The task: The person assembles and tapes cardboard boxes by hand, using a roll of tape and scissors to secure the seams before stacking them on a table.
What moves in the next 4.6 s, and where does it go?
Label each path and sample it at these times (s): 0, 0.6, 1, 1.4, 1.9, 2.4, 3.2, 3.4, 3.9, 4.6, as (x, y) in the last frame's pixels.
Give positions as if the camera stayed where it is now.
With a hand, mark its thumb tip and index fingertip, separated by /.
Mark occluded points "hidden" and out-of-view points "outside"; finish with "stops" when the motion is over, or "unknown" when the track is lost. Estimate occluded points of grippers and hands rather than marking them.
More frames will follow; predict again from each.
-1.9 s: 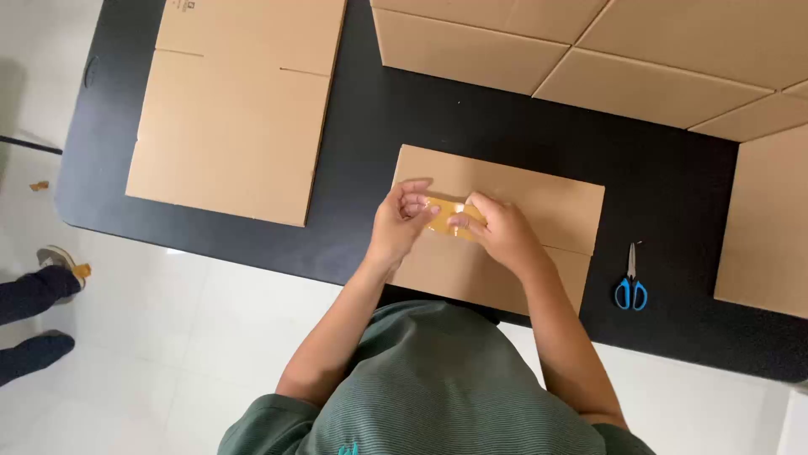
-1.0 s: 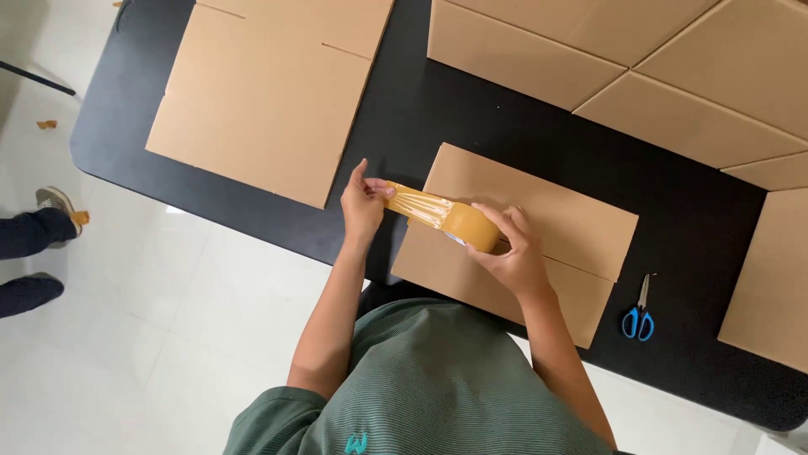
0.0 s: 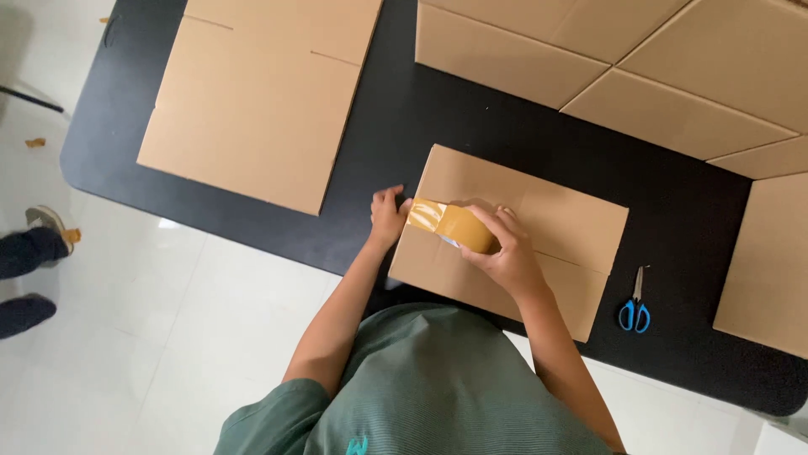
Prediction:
roll of tan packing tape: (466, 229) (474, 232) (497, 242) (664, 295) (639, 288) (621, 283) (622, 285) (622, 285) (687, 260) (647, 257)
brown cardboard box: (509, 244) (509, 244) (509, 244) (509, 244) (509, 244) (509, 244) (499, 250) (494, 246) (621, 251) (595, 253)
left hand: (411, 204)/(401, 188) (439, 264)/(407, 180) (445, 268)/(443, 173) (442, 263)/(451, 179) (439, 261)/(452, 179) (613, 339)/(602, 271) (459, 231)/(421, 199) (439, 226)/(404, 193) (584, 260)/(552, 209) (641, 330)/(602, 221)
right hand: (458, 248)/(469, 207) (462, 248)/(471, 210) (491, 256)/(500, 226) (653, 308)/(671, 290) (636, 294)/(649, 284) (624, 290)/(637, 281) (592, 279)/(577, 263) (614, 272)/(588, 253) (673, 284)/(751, 242) (646, 278)/(703, 253)

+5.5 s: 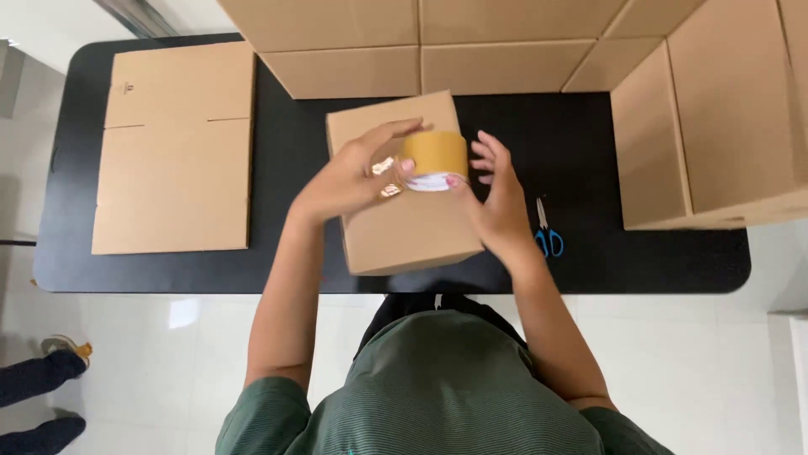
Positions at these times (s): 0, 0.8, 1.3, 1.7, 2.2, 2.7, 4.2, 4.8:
roll of tan packing tape: (434, 159) (433, 164) (418, 147) (415, 154) (409, 146) (384, 116) (512, 254) (512, 254)
blue-handled scissors: (545, 230) (532, 229) (451, 263) (395, 217) (408, 224) (462, 218) (542, 244) (542, 244)
brown cardboard box: (404, 190) (400, 191) (407, 191) (407, 191) (407, 191) (407, 191) (401, 179) (455, 173)
left hand: (418, 166)/(421, 122) (439, 178)/(437, 148) (389, 147)/(397, 141) (367, 150)/(391, 138) (346, 137)/(374, 128) (320, 133)/(339, 95) (423, 201)/(360, 170) (428, 196)/(370, 138)
right hand: (452, 180)/(484, 136) (520, 249)/(532, 250) (434, 314)/(456, 278) (356, 221)/(406, 233) (396, 242)/(411, 239) (448, 229)/(470, 230) (464, 258)/(466, 201) (507, 246)/(532, 208)

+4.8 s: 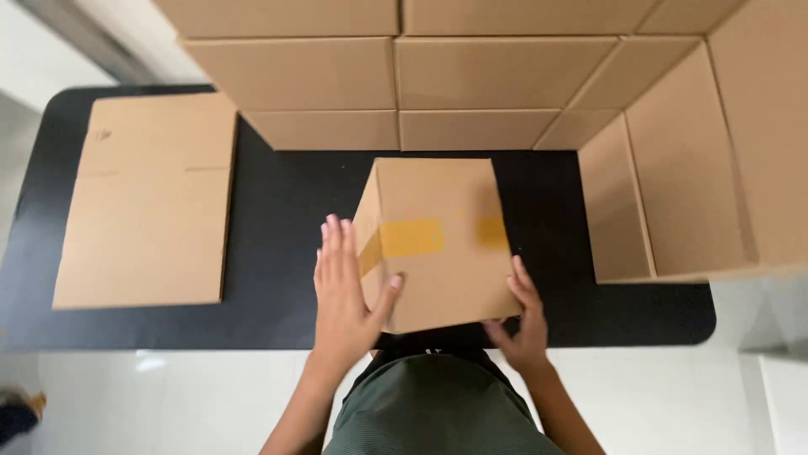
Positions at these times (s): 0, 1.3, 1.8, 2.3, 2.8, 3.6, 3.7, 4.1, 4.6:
blue-handled scissors: (519, 297) (519, 297) (519, 297) (519, 297) (478, 281) (454, 307) stops
brown cardboard box: (432, 244) (562, 232) (568, 205) (558, 205) (550, 197) (562, 200) (562, 198) (556, 204) (556, 204)
left hand: (403, 282)/(346, 221) (571, 158)/(560, 134) (579, 162)/(583, 140) (528, 344)/(544, 332) (498, 319)/(510, 290) (529, 315)/(511, 265) (529, 310)/(509, 262) (477, 301)/(481, 273) (233, 317)/(229, 322)
right hand: (483, 319)/(506, 282) (533, 312)/(538, 296) (535, 290)/(545, 281) (543, 288)/(538, 277) (532, 282)/(526, 276) (553, 282)/(543, 279) (547, 281)/(536, 281) (466, 288)/(455, 284) (285, 286)/(278, 280)

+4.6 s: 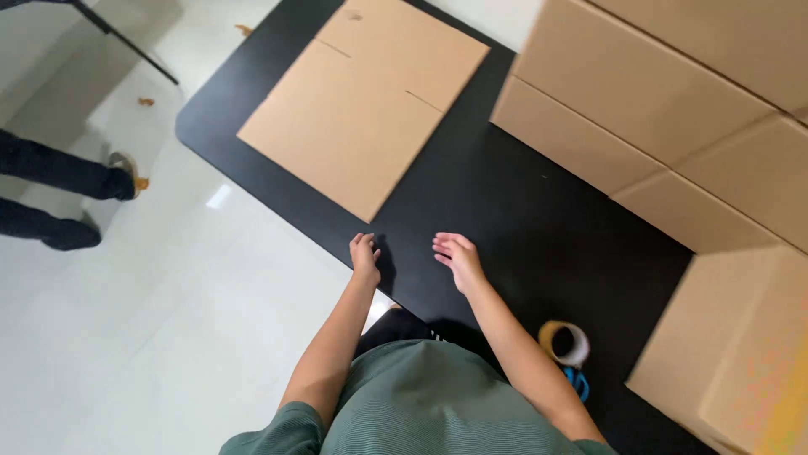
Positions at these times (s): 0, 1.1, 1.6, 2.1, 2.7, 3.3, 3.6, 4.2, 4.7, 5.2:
brown cardboard box with small printed logo: (366, 101) (364, 94) (368, 74) (427, 153) (497, 268) (473, 273) (461, 249) (528, 244) (527, 256) (520, 257)
left hand: (373, 235)/(362, 234) (344, 186)/(332, 201) (348, 169)/(322, 177) (432, 192)/(430, 144) (554, 376)/(569, 354) (510, 387)/(497, 362) (445, 349)/(437, 333) (475, 327)/(462, 318) (341, 251)/(390, 186) (382, 302)/(437, 255)
right hand: (443, 243)/(438, 233) (374, 200)/(379, 203) (376, 167)/(380, 180) (502, 309)/(524, 330) outside (583, 445)/(587, 406) (594, 398)/(607, 369) (652, 404)/(676, 375) (669, 389)/(696, 358) (580, 339)/(593, 311)

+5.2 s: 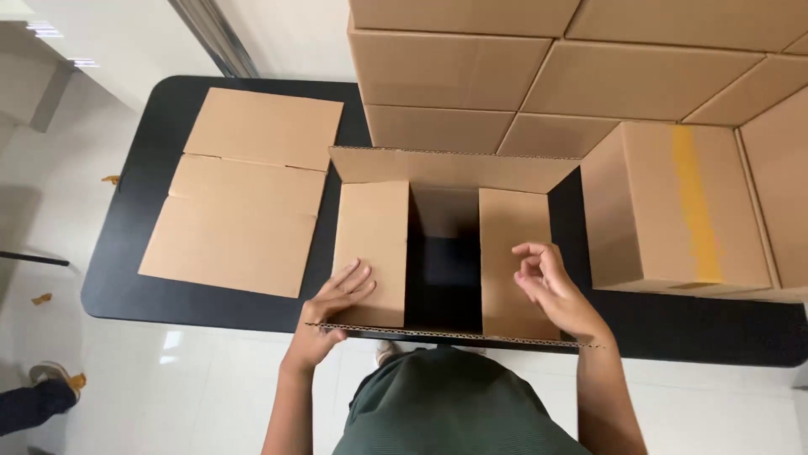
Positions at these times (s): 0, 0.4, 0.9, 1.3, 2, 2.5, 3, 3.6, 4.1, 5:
roll of tan packing tape: (527, 285) (527, 285) (527, 285) (527, 285) (527, 285) (529, 286) (563, 261) (461, 233) (435, 226) (437, 233)
left hand: (346, 352)/(375, 286) (338, 316)/(369, 278) (387, 278)/(398, 232) (452, 284)/(417, 233) (483, 276)/(482, 236) (490, 269)/(493, 231) (473, 263)/(491, 238) (435, 254)/(421, 213) (433, 255)/(430, 256) (427, 246)/(434, 244)
right hand: (520, 283)/(517, 256) (543, 247)/(513, 251) (542, 245)/(561, 212) (523, 201)/(508, 180) (484, 287)/(493, 244) (554, 302)/(541, 295) (589, 278)/(584, 271) (497, 269)/(481, 213) (434, 275)/(438, 219) (427, 261)/(422, 242)

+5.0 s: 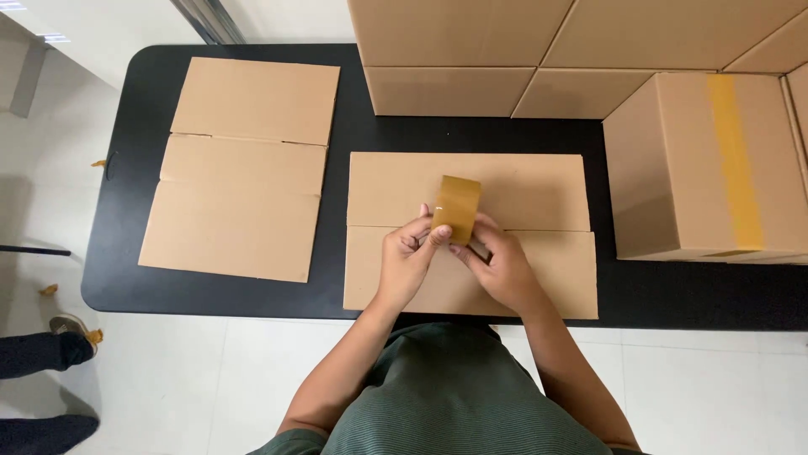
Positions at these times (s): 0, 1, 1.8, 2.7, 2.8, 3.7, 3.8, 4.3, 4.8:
left hand: (449, 226)/(455, 224) (444, 223)/(441, 199) (446, 223)/(439, 206) (443, 226)/(433, 206) (443, 226)/(436, 210) (435, 209)/(431, 206) (435, 206)/(435, 206) (434, 207)/(432, 214) (434, 212)/(434, 216)
right hand: (450, 244)/(443, 222) (454, 236)/(458, 245) (451, 235)/(462, 246) (453, 241)/(464, 250) (454, 240)/(462, 249) (453, 240)/(465, 250) (451, 239)/(465, 249) (451, 239)/(463, 247) (456, 239)/(460, 243)

